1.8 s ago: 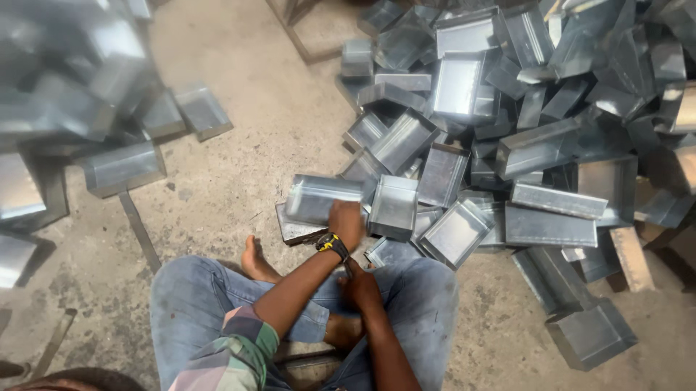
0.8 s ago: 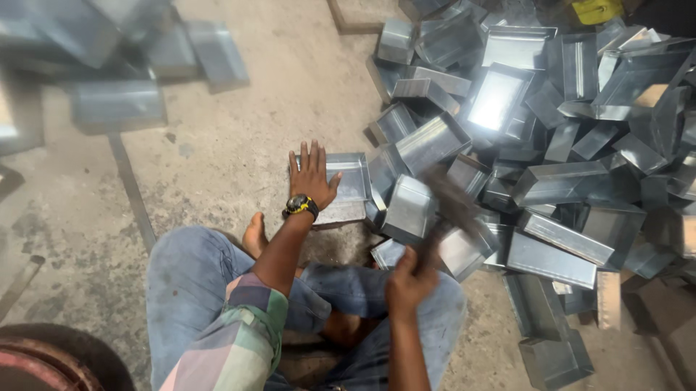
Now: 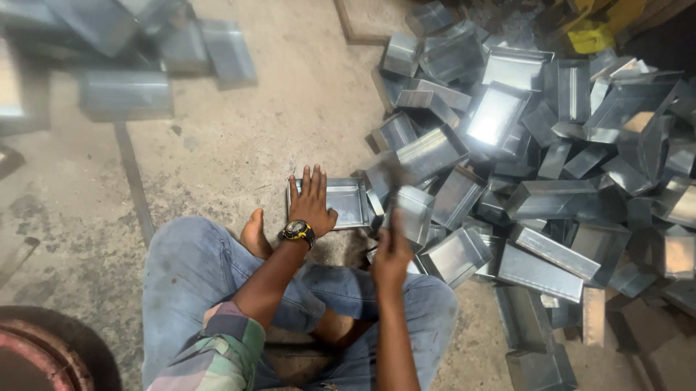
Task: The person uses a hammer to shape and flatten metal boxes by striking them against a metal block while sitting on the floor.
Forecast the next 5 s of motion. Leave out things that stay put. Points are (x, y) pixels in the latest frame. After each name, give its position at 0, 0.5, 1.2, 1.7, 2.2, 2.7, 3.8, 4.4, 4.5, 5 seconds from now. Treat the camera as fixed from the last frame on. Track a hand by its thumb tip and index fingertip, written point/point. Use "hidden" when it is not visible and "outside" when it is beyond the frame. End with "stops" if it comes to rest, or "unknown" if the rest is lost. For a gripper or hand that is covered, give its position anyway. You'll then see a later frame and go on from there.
ball-peen hammer: (393, 195) (409, 210) (450, 226) (467, 224) (377, 220) (469, 206) (405, 220) (467, 241) (462, 234) (328, 223)
sheet metal box with printed logo: (328, 203) (341, 208) (334, 196) (331, 197) (329, 207) (335, 195) (334, 206) (336, 208) (340, 208) (343, 208)
left hand: (332, 210)/(320, 171) (321, 202)/(320, 185) (336, 203)/(323, 166) (334, 209)/(321, 170) (330, 215)/(321, 181) (331, 191)/(335, 182) (332, 205)/(332, 191) (300, 210)/(289, 187) (298, 212)/(293, 195) (301, 210)/(296, 196)
right hand: (382, 227)/(394, 207) (398, 241)/(414, 224) (416, 260)/(434, 248) (432, 265)/(461, 249) (376, 240)/(384, 216) (438, 256)/(470, 234) (391, 255)/(409, 233) (429, 280)/(458, 260) (411, 267)/(441, 248) (332, 257)/(346, 231)

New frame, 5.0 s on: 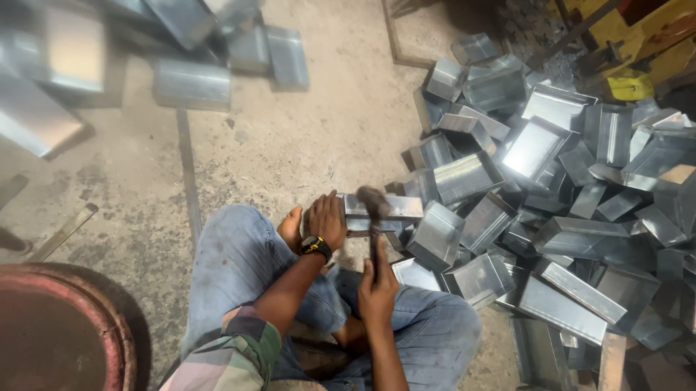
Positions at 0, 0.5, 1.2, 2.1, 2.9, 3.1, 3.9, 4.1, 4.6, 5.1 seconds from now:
ball-peen hammer: (374, 223) (424, 227) (465, 234) (461, 242) (450, 239) (520, 311) (365, 225) (367, 229) (421, 228) (465, 218)
sheet metal box with printed logo: (381, 213) (380, 213) (389, 195) (366, 204) (372, 204) (362, 211) (371, 213) stops
left hand: (341, 208)/(337, 194) (346, 205)/(346, 190) (372, 194)/(376, 168) (365, 201)/(366, 195) (353, 204)/(357, 184) (325, 211)/(320, 194) (335, 218)/(332, 203) (334, 219)/(334, 207) (336, 208)/(335, 191) (371, 202)/(373, 198)
right hand: (373, 256)/(390, 233) (405, 267)/(427, 247) (449, 277)/(470, 257) (433, 269)/(455, 255) (429, 280)/(449, 260) (450, 314)/(482, 298) (367, 269)/(380, 245) (368, 265)/(382, 243) (406, 264)/(423, 246) (440, 269)/(459, 246)

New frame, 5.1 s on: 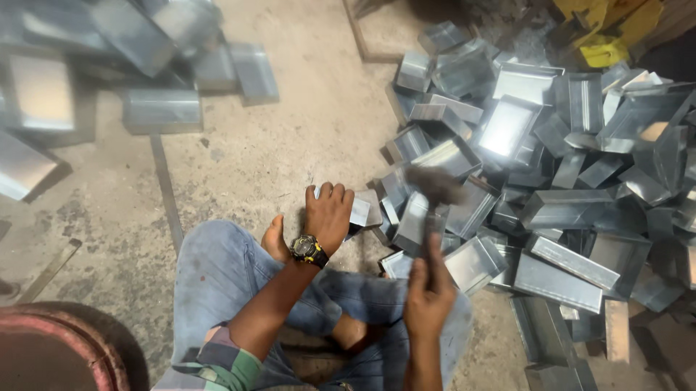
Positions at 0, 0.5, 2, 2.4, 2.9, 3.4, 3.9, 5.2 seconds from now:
ball-peen hammer: (433, 210) (393, 265) (366, 264) (363, 281) (369, 275) (455, 228) (424, 215) (456, 229)
sheet metal box with printed logo: (344, 212) (309, 203) hidden hidden hidden hidden hidden hidden
plain sheet metal box: (414, 224) (414, 224) (414, 224) (419, 222) (347, 201) (352, 207) (351, 203) (350, 197)
left hand: (344, 206)/(346, 201) (274, 204)/(267, 190) (343, 198)/(334, 186) (395, 245)/(400, 239) (392, 226)/(376, 220) (366, 206)/(358, 173) (361, 201)/(357, 167) (367, 208)/(358, 167)
right hand: (414, 263)/(431, 238) (389, 280)/(396, 261) (367, 290)/(370, 270) (363, 292)/(366, 273) (370, 289)/(374, 274) (430, 267)/(450, 249) (415, 254)/(427, 234) (428, 265)/(446, 249)

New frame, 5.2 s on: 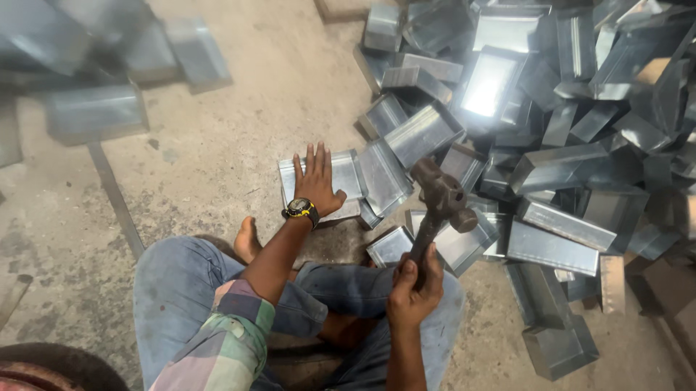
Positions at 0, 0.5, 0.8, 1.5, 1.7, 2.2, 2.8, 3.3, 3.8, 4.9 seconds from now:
ball-peen hammer: (434, 217) (405, 208) (376, 206) (470, 227) (558, 293) (413, 219) (382, 223) (368, 227) (339, 217) (369, 209)
plain sheet metal box: (320, 185) (321, 192) (316, 211) (317, 197) (315, 201) (315, 201) (319, 205) (327, 199) (330, 196) (322, 199)
left hand: (339, 195)/(323, 150) (338, 207)/(326, 161) (333, 230)/(324, 184) (327, 204)/(322, 187) (325, 201)/(320, 189) (321, 204)/(319, 190) (318, 206)/(315, 181) (292, 209)/(281, 192) (295, 209)/(285, 191) (317, 183)/(316, 177)
right hand: (406, 261)/(424, 242) (397, 256)/(410, 236) (378, 243)/(388, 225) (429, 283)/(454, 263) (450, 290)/(473, 290) (400, 268)/(413, 245) (383, 266)/(395, 244) (346, 271)/(367, 243) (335, 265)/(347, 237) (375, 259)/(387, 232)

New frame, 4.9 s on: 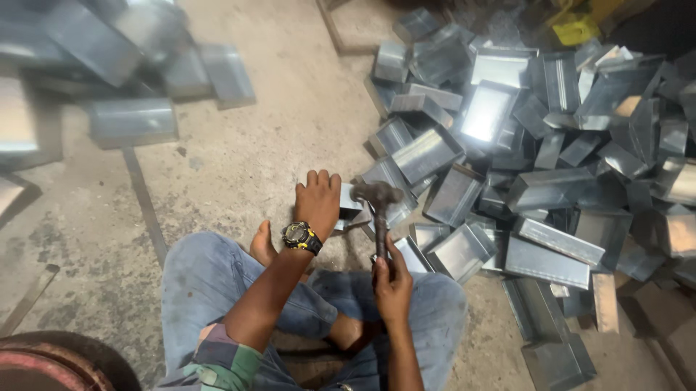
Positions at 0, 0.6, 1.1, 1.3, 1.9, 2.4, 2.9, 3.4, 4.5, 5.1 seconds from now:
ball-peen hammer: (380, 215) (417, 218) (398, 211) (416, 207) (388, 215) (399, 223) (425, 215) (341, 206) (356, 227) (411, 233)
plain sheet metal box: (337, 205) (344, 204) (348, 198) (318, 209) (318, 208) (317, 207) (348, 208) (342, 210) stops
left hand: (334, 190)/(333, 185) (313, 213)/(309, 193) (314, 205)/(314, 190) (319, 205)/(320, 196) (322, 205)/(322, 197) (321, 210)/(319, 198) (317, 221)/(310, 200) (324, 223)/(318, 207) (318, 220)/(311, 200) (312, 220)/(307, 199)
right hand: (384, 259)/(396, 237) (396, 269)/(414, 246) (389, 260)/(403, 236) (402, 263)/(423, 238) (387, 261)/(396, 240) (385, 268)/(397, 249) (410, 273)/(429, 245) (366, 252)/(367, 224) (366, 276)/(374, 255) (396, 282)/(413, 259)

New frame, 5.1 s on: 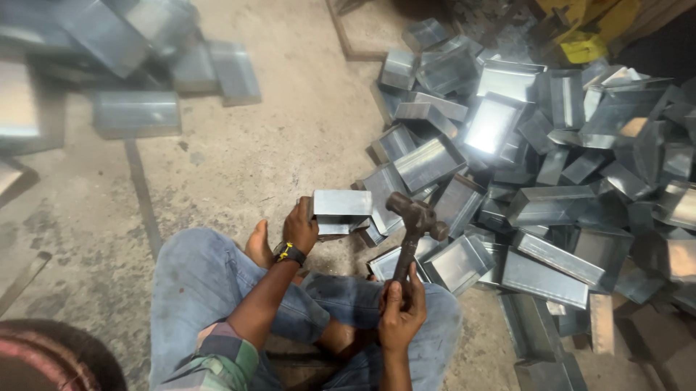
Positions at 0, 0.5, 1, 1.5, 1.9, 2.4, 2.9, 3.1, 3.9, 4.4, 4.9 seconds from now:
ball-peen hammer: (411, 237) (363, 221) (402, 245) (433, 256) (593, 292) (496, 240) (422, 222) (398, 219) (426, 236) (444, 237) (393, 236)
plain sheet metal box: (341, 211) (336, 210) (350, 211) (339, 214) (350, 212) (348, 212) (348, 212) (344, 213) (324, 237) (339, 214) (336, 217)
left hand: (313, 220)/(310, 199) (311, 219)/(309, 199) (325, 209)/(324, 187) (326, 202)/(328, 196) (341, 201)/(343, 196) (336, 205)/(341, 197) (337, 207)/(342, 196) (330, 207)/(338, 186) (302, 226)/(296, 238) (307, 216)/(307, 207) (307, 221)/(311, 202)
right hand: (394, 284)/(412, 263) (372, 277)/(385, 256) (389, 277)/(385, 269) (414, 282)/(412, 273) (503, 277)/(486, 266) (454, 265)/(465, 246) (403, 247)/(416, 228) (397, 242)/(409, 229) (403, 261)/(408, 246) (429, 262)/(443, 246) (388, 270)/(397, 250)

